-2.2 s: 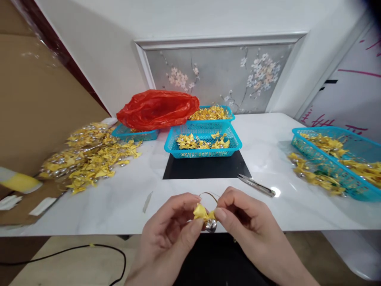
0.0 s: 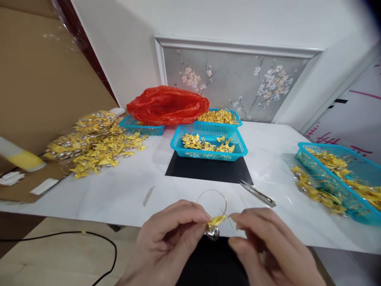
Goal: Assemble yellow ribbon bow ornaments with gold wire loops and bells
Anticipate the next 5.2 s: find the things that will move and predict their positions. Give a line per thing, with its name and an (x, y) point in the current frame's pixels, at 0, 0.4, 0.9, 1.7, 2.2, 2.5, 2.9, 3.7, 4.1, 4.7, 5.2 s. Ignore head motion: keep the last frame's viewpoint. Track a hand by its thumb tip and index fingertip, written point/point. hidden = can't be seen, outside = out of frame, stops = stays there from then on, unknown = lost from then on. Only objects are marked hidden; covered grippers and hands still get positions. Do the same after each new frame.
yellow bow ornament with bell and gold loop: (214, 222) (214, 226) (193, 199) (187, 199) (199, 203) (201, 210) (205, 219) (213, 217) (209, 214) (211, 216) (211, 221)
needle with yellow thread: (230, 221) (231, 209) (213, 209) hidden hidden (209, 208) (213, 208) (220, 209) (218, 220) (220, 222) (220, 225)
left hand: (203, 222)/(214, 227) (211, 221)/(213, 225) (194, 208)/(189, 191) (197, 205)/(181, 192) (198, 204)/(190, 194) (197, 206)/(196, 199) (196, 214)/(204, 210) (203, 222)/(215, 216) (201, 209)/(217, 202) (204, 210)/(218, 209) (203, 215)/(214, 224)
right hand: (233, 229)/(232, 219) (235, 214)/(225, 214) (231, 211)/(217, 216) (231, 205)/(207, 213) (233, 209)/(211, 214) (223, 213)/(211, 216) (217, 218)/(208, 227) (221, 224)/(211, 227) (220, 221)/(205, 221) (221, 220)/(205, 223) (221, 224)/(208, 234)

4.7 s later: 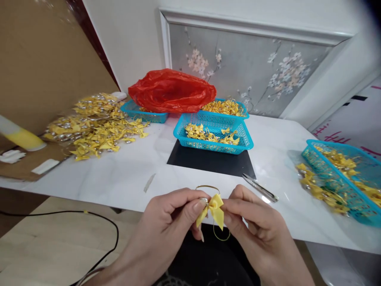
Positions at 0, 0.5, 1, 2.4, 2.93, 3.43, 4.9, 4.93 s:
yellow bow ornament with bell and gold loop: (214, 207) (213, 211) (213, 212) (213, 212) (211, 210) (214, 210) (205, 210) (205, 211)
left hand: (206, 199)/(221, 199) (204, 204)/(216, 214) (205, 206)/(218, 218) (207, 203)/(220, 213) (205, 202)/(216, 214) (215, 217)/(220, 212) (210, 219)/(206, 213) (211, 221)/(206, 213)
right hand: (223, 211)/(207, 213) (223, 214)/(208, 224) (221, 211)/(206, 222) (214, 210)/(206, 223) (215, 209)/(206, 221) (221, 206)/(213, 217) unknown

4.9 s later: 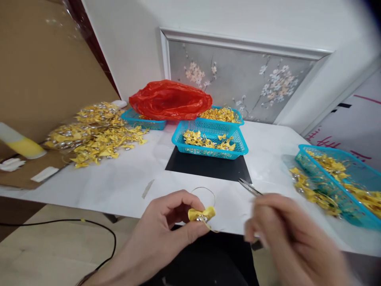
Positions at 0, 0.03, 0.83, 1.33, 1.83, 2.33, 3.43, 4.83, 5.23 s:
yellow bow ornament with bell and gold loop: (202, 214) (203, 214) (210, 212) (205, 202) (206, 204) (203, 200) stops
needle with yellow thread: hidden hidden (224, 200) (228, 210) (215, 215) (208, 214) (208, 211) (205, 211) (203, 211)
left hand: (207, 223)/(203, 217) (208, 224)/(204, 217) (207, 211)/(209, 219) (199, 199)/(201, 205) (198, 201)/(201, 206) (199, 196)/(197, 202) (201, 194)/(198, 199) (197, 202)/(198, 202) (194, 204)/(197, 211)

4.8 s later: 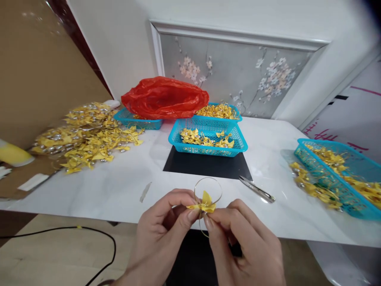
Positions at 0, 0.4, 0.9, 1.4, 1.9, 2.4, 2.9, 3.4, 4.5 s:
yellow bow ornament with bell and gold loop: (205, 205) (203, 204) (201, 204) (207, 212) (210, 225) (210, 228) (204, 219) (201, 202) (199, 204)
needle with yellow thread: (206, 216) (203, 216) (201, 218) (218, 197) (212, 196) (245, 186) (223, 194) hidden (228, 197)
left hand: (197, 206)/(198, 206) (194, 209)/(197, 216) (193, 207)/(194, 212) (205, 209)/(201, 215) (211, 219)/(207, 224) (207, 220)/(204, 224) (199, 205)/(199, 219) (184, 189)/(197, 188) (190, 204)/(199, 210)
right hand: (214, 216)/(207, 230) (211, 217)/(206, 234) (208, 223)/(199, 227) (216, 195)/(210, 200) (217, 195)/(222, 198) (262, 171)/(267, 175) (220, 203)/(213, 191) (201, 196)/(199, 211) unknown

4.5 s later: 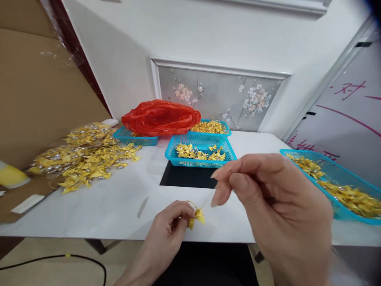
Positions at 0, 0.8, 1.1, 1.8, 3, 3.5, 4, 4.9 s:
needle with yellow thread: (210, 195) hidden hidden hidden hidden hidden (220, 213) (210, 217)
left hand: (187, 216)/(196, 221) (197, 213)/(205, 231) (200, 220)/(204, 236) (190, 210)/(191, 227) (192, 216)/(199, 227) (192, 214)/(197, 224) (190, 206)/(187, 224) (198, 211)/(182, 214)

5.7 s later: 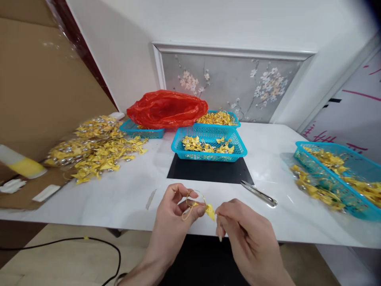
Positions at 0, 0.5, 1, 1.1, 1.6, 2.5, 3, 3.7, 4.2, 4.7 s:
yellow bow ornament with bell and gold loop: (205, 207) (188, 194) (200, 203) (205, 205) (215, 209) (210, 202) (206, 197) (213, 198) (215, 177) (230, 148)
metal thread snips: (260, 194) (260, 194) (260, 194) (260, 194) (260, 194) (260, 194) (260, 194) (261, 198) (228, 190) (239, 159)
needle with yellow thread: (217, 214) (265, 244) (280, 239) (279, 238) (240, 217) (248, 231) (254, 243) (212, 216) (211, 201) (225, 183)
left hand: (204, 201)/(186, 196) (192, 191)/(176, 194) (195, 198)/(199, 197) (196, 202)/(206, 200) (204, 207)/(212, 206) (206, 205)/(213, 207) (202, 201)/(210, 199) (204, 202)/(215, 197) (204, 181)/(215, 178) (220, 154)/(233, 149)
right hand: (225, 215)/(215, 224) (277, 267)/(269, 269) (314, 223)/(319, 205) (312, 220)/(328, 198) (238, 199)/(234, 203) unknown

